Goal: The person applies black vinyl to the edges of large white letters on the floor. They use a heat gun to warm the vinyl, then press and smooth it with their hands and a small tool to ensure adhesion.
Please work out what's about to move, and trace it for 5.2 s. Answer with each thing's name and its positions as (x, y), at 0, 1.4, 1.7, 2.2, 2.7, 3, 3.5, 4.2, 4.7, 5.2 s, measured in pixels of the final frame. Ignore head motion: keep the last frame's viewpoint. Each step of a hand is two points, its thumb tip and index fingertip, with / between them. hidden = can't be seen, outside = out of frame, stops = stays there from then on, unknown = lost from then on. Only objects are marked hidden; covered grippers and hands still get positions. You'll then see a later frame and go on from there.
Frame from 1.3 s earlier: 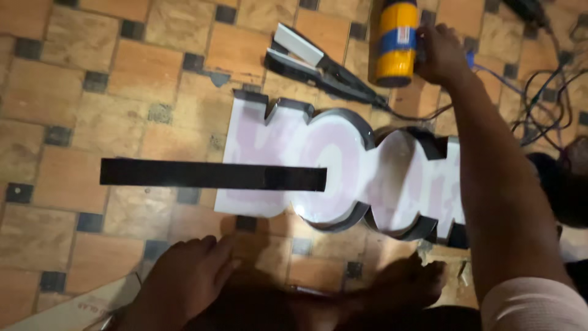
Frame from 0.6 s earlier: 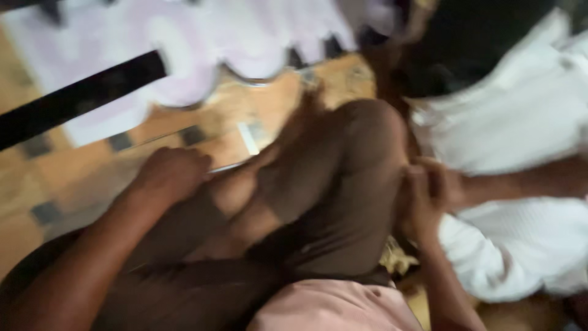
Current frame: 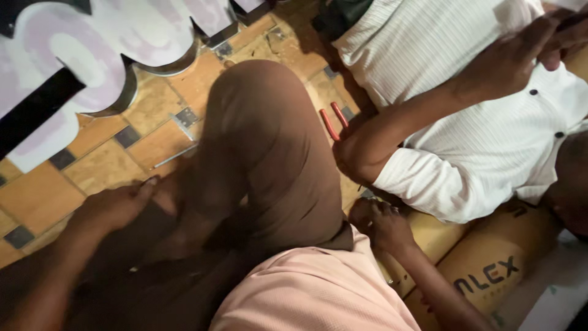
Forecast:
black plastic strip: (32, 112) (32, 112) (32, 112) (32, 112) (6, 136) (39, 132) outside (15, 256) (9, 257) (2, 260)
left hand: (150, 183)/(144, 193) (217, 264)/(214, 256) (172, 324)/(148, 324) (134, 302)/(119, 294) (52, 282)/(29, 271) outside (34, 221)/(10, 186) (40, 191)/(31, 180) (24, 196)/(24, 186) (17, 195)/(17, 184)
right hand: (369, 225)/(368, 201) (211, 142)/(197, 143) (169, 156)/(151, 147) (183, 133)/(163, 128) (77, 97)/(48, 75) (79, 65)/(61, 46) (49, 174)/(39, 159) (57, 166)/(42, 151) (51, 166)/(36, 154) (71, 193)/(38, 190)

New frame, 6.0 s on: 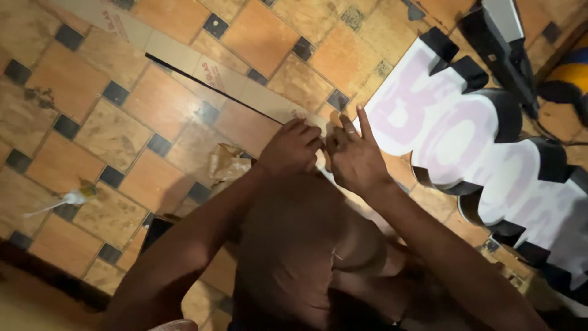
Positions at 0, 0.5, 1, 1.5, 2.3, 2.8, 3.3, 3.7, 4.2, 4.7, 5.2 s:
black plastic strip: (239, 102) (232, 101) (239, 105) (240, 105) (238, 103) (240, 104) (238, 103) (238, 103) (299, 76) (317, 74) (315, 81)
long strip with brown paper backing: (156, 43) (156, 46) (165, 51) (166, 52) (163, 54) (162, 53) (162, 53) (164, 55) (216, 67) (249, 61) (248, 65)
left hand: (313, 162)/(317, 146) (310, 142)/(318, 125) (320, 142)/(320, 139) (320, 142)/(322, 136) (315, 145)/(322, 138) (312, 146)/(323, 143) (315, 145)/(321, 141) (316, 147)/(322, 138) (363, 139)/(377, 126) (377, 131)/(394, 128) (374, 140)/(386, 132)
right hand: (328, 150)/(336, 140) (319, 169)/(327, 149) (329, 147)/(331, 145) (334, 150)/(331, 142) (324, 152)/(342, 121) (326, 142)/(335, 133) (324, 150)/(346, 121) (326, 149)/(340, 122) (388, 142)/(406, 109) (402, 144)/(420, 114) (402, 150)/(418, 122)

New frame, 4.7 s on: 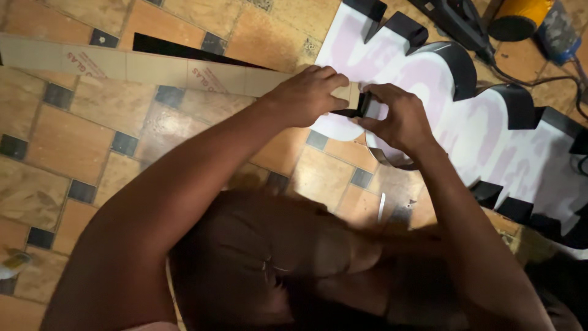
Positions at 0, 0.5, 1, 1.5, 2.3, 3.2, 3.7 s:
black plastic strip: (246, 64) (247, 73) (241, 93) (244, 93) (242, 93) (243, 101) (245, 103)
long strip with brown paper backing: (152, 69) (151, 74) (157, 51) (156, 50) (153, 49) (155, 70) (163, 67)
left hand: (327, 113)/(344, 106) (325, 123)/(336, 112) (330, 119)/(339, 111) (330, 119)/(340, 107) (327, 118)/(331, 107) (317, 83)/(324, 65) (334, 117)/(337, 71)
right hand: (354, 122)/(364, 85) (355, 128)/(364, 94) (354, 127)/(365, 92) (354, 128)/(364, 91) (366, 42)/(380, 17) (341, 44)/(337, 28) (316, 48)/(331, 16)

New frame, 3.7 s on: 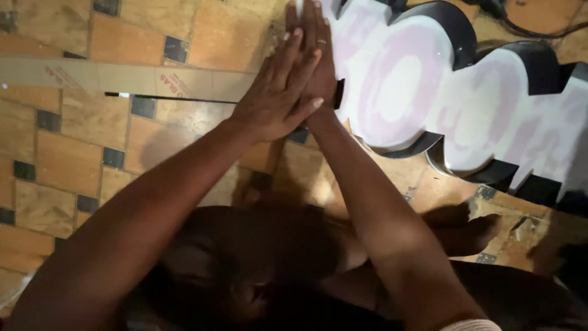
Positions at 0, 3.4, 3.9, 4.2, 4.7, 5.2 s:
black plastic strip: (221, 101) hidden hidden (251, 72) (232, 81) (237, 84)
long strip with brown paper backing: (129, 79) hidden hidden (119, 78) (75, 107) (53, 130)

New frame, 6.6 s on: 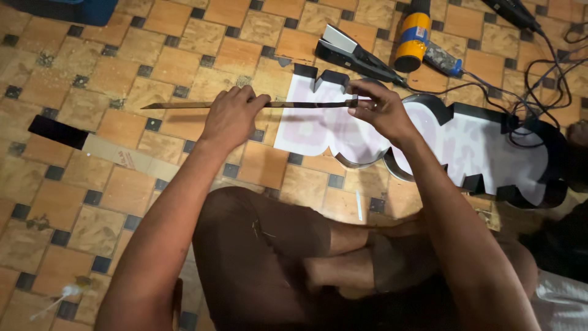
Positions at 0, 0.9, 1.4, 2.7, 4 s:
black plastic strip: (257, 105) (253, 154) (250, 174) (325, 153) (323, 155)
left hand: (251, 109)/(265, 100) (298, 156)/(303, 155) (285, 173)/(313, 159) (297, 172)/(305, 169) (297, 174)/(305, 170)
right hand: (351, 111)/(347, 84) (347, 153)/(340, 135) (335, 156)/(325, 136) (346, 152)/(340, 145) (340, 152)/(338, 147)

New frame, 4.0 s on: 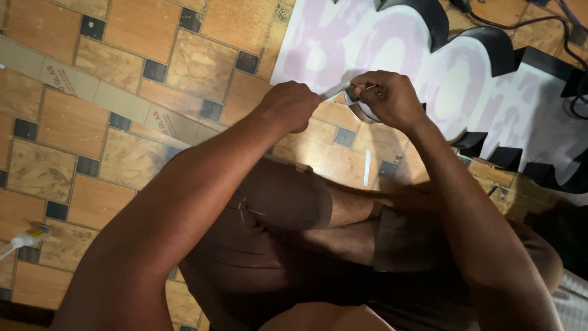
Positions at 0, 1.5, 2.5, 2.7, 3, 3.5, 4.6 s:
black plastic strip: (333, 93) (319, 101) (252, 57) (255, 56) (305, 83) (243, 65) (229, 60)
left hand: (296, 114)/(307, 109) (271, 109)/(308, 103) (302, 102)/(297, 92) (307, 107)/(296, 91) (271, 85)/(293, 83) (243, 86)/(260, 86) (270, 92)/(278, 78)
right hand: (356, 92)/(353, 84) (345, 106)/(344, 96) (364, 117)/(344, 105) (365, 117)/(344, 108) (372, 83)/(355, 75) (360, 109)/(348, 103) (343, 108)/(344, 99)

